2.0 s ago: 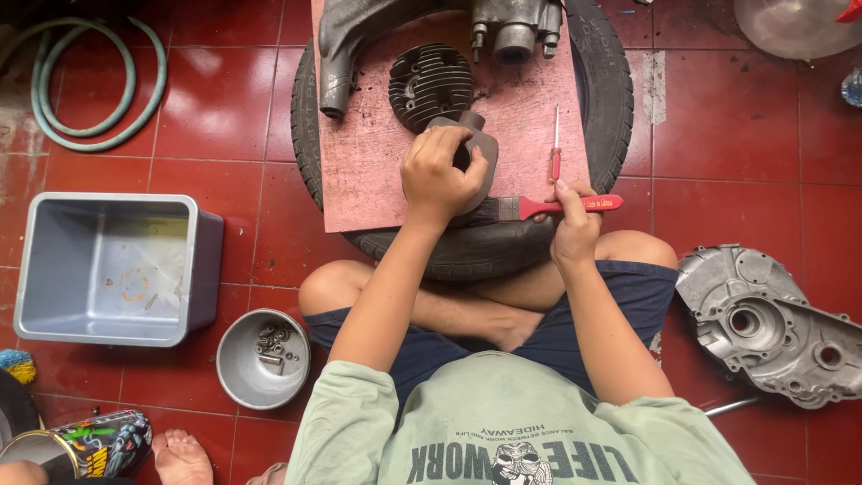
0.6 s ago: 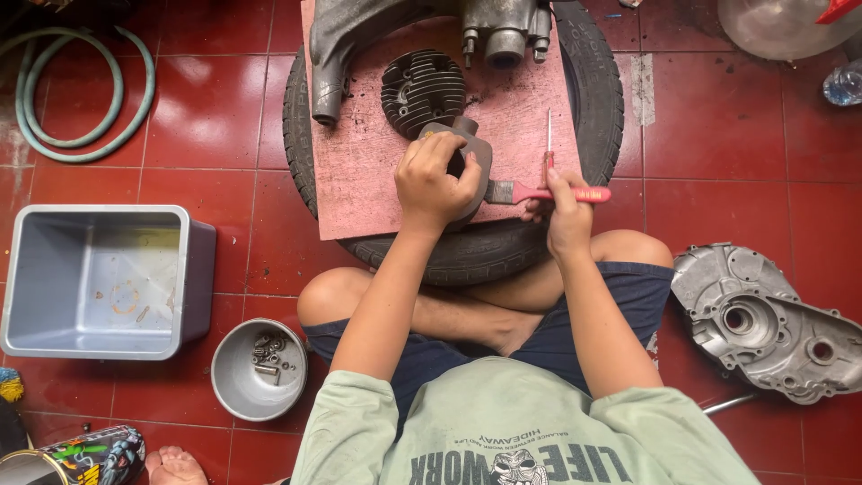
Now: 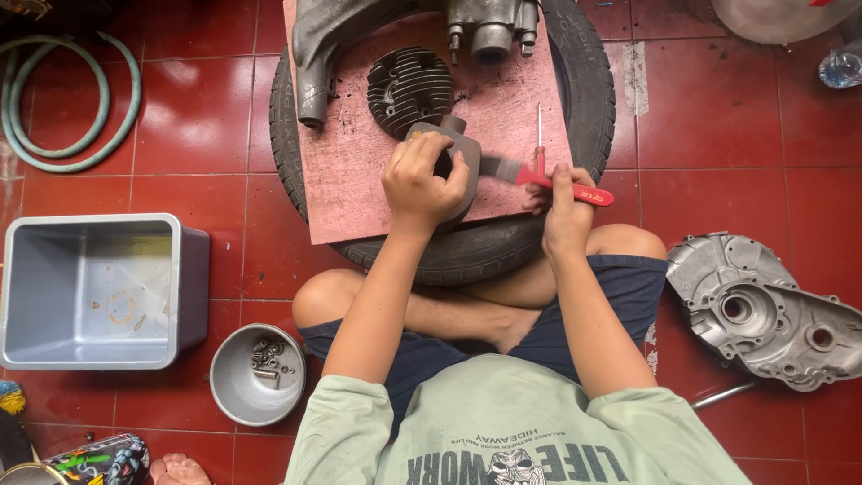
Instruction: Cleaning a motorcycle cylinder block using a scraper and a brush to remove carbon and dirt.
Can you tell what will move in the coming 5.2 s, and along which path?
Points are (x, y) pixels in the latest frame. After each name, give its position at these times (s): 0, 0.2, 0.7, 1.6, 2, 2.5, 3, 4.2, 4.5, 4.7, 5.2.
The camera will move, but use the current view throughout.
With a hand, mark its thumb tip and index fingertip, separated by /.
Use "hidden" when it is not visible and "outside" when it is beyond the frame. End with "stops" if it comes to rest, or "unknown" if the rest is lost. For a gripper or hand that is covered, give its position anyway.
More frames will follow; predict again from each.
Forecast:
red-handled paintbrush: (545, 181) (538, 206) (543, 197) (535, 211) (529, 222) (526, 222) (545, 188) (537, 198) (536, 200) (516, 236) (534, 199)
left hand: (456, 153)/(450, 145) (455, 151)/(451, 145) (464, 175)/(459, 149) (463, 169)/(455, 139) (462, 157)/(449, 134) (458, 152)/(439, 131) stops
right hand: (566, 165)/(553, 184) (546, 181)/(542, 201) (562, 176)/(552, 193) (551, 191)/(540, 206) (541, 199)/(532, 218) (535, 200)/(532, 219) (572, 174)/(557, 189) (534, 183)/(532, 194) (558, 187)/(546, 202) (528, 214)/(523, 233) (555, 188)/(542, 204)

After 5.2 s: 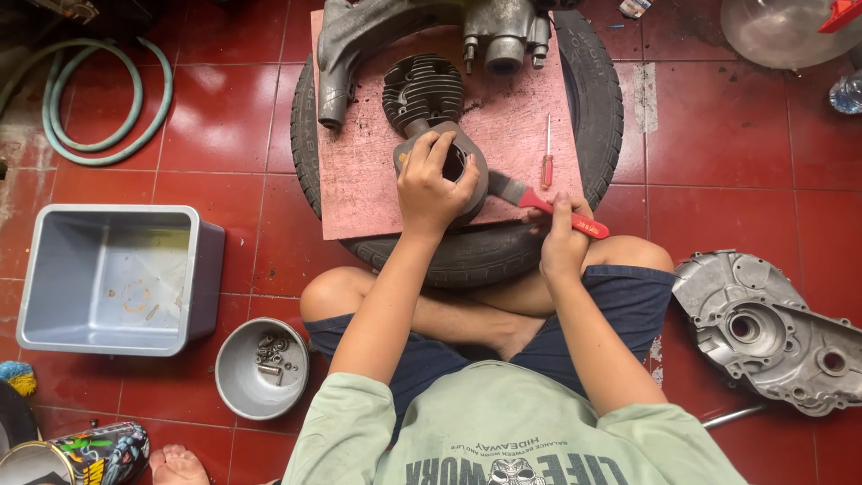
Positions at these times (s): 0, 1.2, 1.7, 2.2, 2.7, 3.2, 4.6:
red-handled paintbrush: (544, 205) (532, 225) (532, 228) (554, 208) (544, 223) (547, 223) (533, 232)
left hand: (471, 157)/(453, 134) (473, 160)/(454, 135) (475, 182)/(466, 138) (474, 170)/(466, 149) (477, 165)/(461, 140) (473, 175)/(459, 145) (474, 184)/(446, 118)
right hand: (565, 194)/(552, 209) (545, 206)/(538, 225) (542, 207)/(538, 224) (572, 194)/(560, 209) (557, 199)/(549, 219) (565, 203)/(557, 220) (548, 209)/(538, 226)

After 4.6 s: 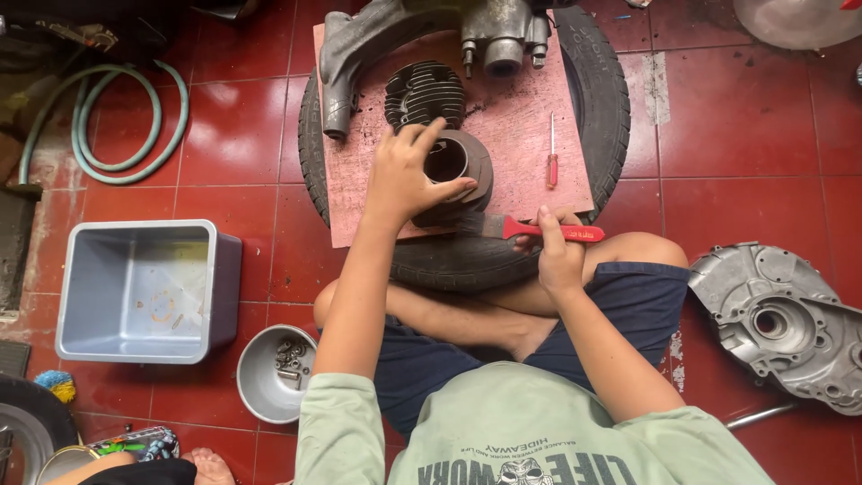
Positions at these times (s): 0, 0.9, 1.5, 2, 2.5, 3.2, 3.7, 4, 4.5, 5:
red-handled paintbrush: (535, 230) (547, 192) (517, 230) (540, 200) (531, 198) (533, 205) (533, 212) (539, 187) (529, 188) (531, 218)
left hand: (472, 185)/(441, 121) (468, 174)/(451, 136) (466, 163)/(440, 128) (466, 163)/(439, 127) (457, 153)/(424, 123) (460, 157)/(446, 132) (456, 165)/(437, 136) (448, 154)/(442, 138) (438, 150)/(429, 135) (448, 160)/(441, 145)
right hand: (548, 206)/(539, 224) (567, 181)/(555, 199) (523, 206)/(521, 226) (555, 191)/(552, 192) (543, 180)/(533, 201) (550, 189)/(540, 206) (545, 188)/(535, 206) (558, 168)/(546, 182) (540, 171)/(533, 188) (540, 195)/(535, 213)

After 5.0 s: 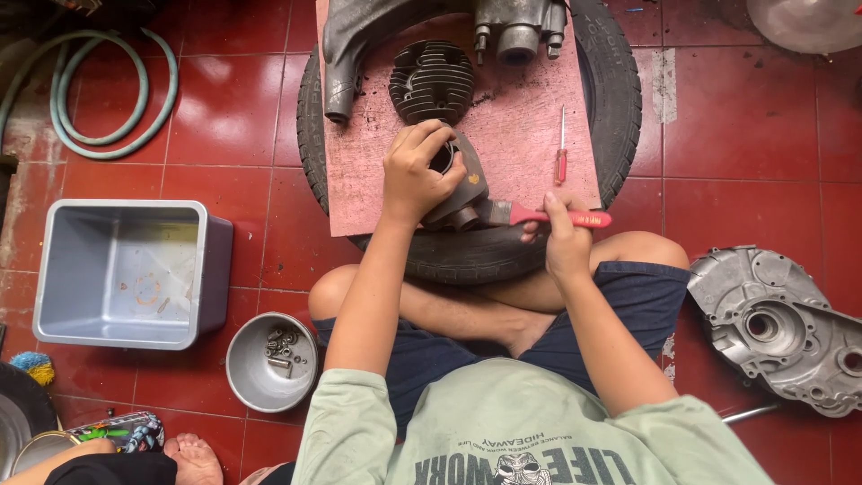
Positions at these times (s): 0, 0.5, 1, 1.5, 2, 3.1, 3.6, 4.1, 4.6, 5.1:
red-handled paintbrush: (541, 216) (550, 207) (545, 193) (540, 194) (535, 213) (548, 198) (543, 193) (534, 208) (514, 232) (536, 214)
left hand: (460, 153)/(454, 138) (461, 149)/(454, 131) (450, 146)/(444, 133) (459, 147)/(456, 136) (457, 143)/(454, 133) (460, 165)/(461, 159) (459, 147)/(449, 133) (466, 161)/(460, 147) (460, 144)/(453, 133) (456, 170)/(449, 128)
right hand: (552, 192)/(546, 210) (565, 185)/(555, 203) (561, 176)/(552, 192) (550, 172)/(541, 190) (545, 189)/(537, 209) (560, 177)/(552, 196) (553, 172)/(545, 188) (538, 190)/(531, 210) (517, 213)/(515, 231) (524, 197)/(518, 215)

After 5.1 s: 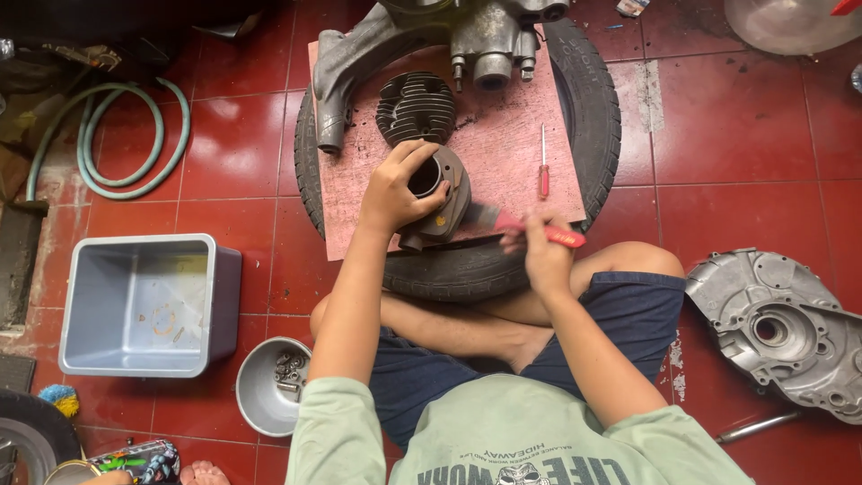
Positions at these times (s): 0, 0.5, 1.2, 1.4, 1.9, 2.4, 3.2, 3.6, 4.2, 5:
grey metal cylinder block: (431, 193) (437, 183) (438, 180) (447, 181) (445, 176) (444, 184) (455, 173) stops
red-handled paintbrush: (525, 226) (530, 206) (532, 214) (529, 226) (525, 231) (524, 237) (519, 244) (519, 241) (544, 223) (544, 227)
left hand: (446, 188)/(436, 149) (451, 160)/(421, 136) (457, 155)/(416, 138) (467, 178)/(433, 131) (462, 159)/(425, 134) (459, 185)/(436, 144) (476, 178)/(443, 136) (477, 166)/(451, 135) (478, 188)/(454, 137) (481, 174)/(439, 141)
right hand: (512, 210)/(509, 229) (544, 196)/(538, 207) (540, 199)/(536, 210) (532, 211)/(529, 221) (527, 215)/(526, 226) (526, 218)/(525, 232) (519, 226)/(519, 240) (525, 224)/(521, 239) (557, 209)/(549, 223) (556, 212)/(550, 225)

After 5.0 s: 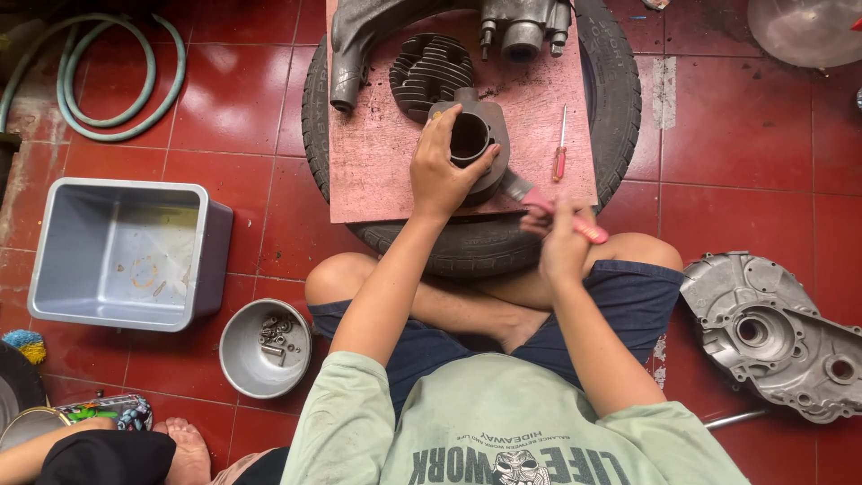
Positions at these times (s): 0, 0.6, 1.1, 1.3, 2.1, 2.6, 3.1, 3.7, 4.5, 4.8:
red-handled paintbrush: (554, 209) (541, 232) (554, 210) (516, 238) (527, 236) (557, 212) (561, 205) (533, 199) stops
small red-handled screwdriver: (562, 145) (562, 145) (562, 145) (562, 145) (562, 145) (562, 145) (562, 145) (562, 145) (557, 126) (511, 128)
left hand: (498, 148)/(459, 108) (499, 147)/(460, 107) (498, 149)/(459, 108) (499, 147)/(460, 106) (465, 113)/(470, 104) (464, 114)/(476, 107) (458, 115)/(475, 103) (493, 209)/(494, 200) (464, 125)/(479, 110) (482, 126)/(498, 112)
right hand: (568, 195)/(559, 207) (553, 214)/(542, 229) (575, 202)/(564, 213) (526, 224)/(517, 237) (540, 217)/(530, 231) (578, 195)/(566, 209) (579, 197)/(568, 210) (572, 193)/(545, 176) (556, 133)/(569, 112) (511, 136)/(519, 118)

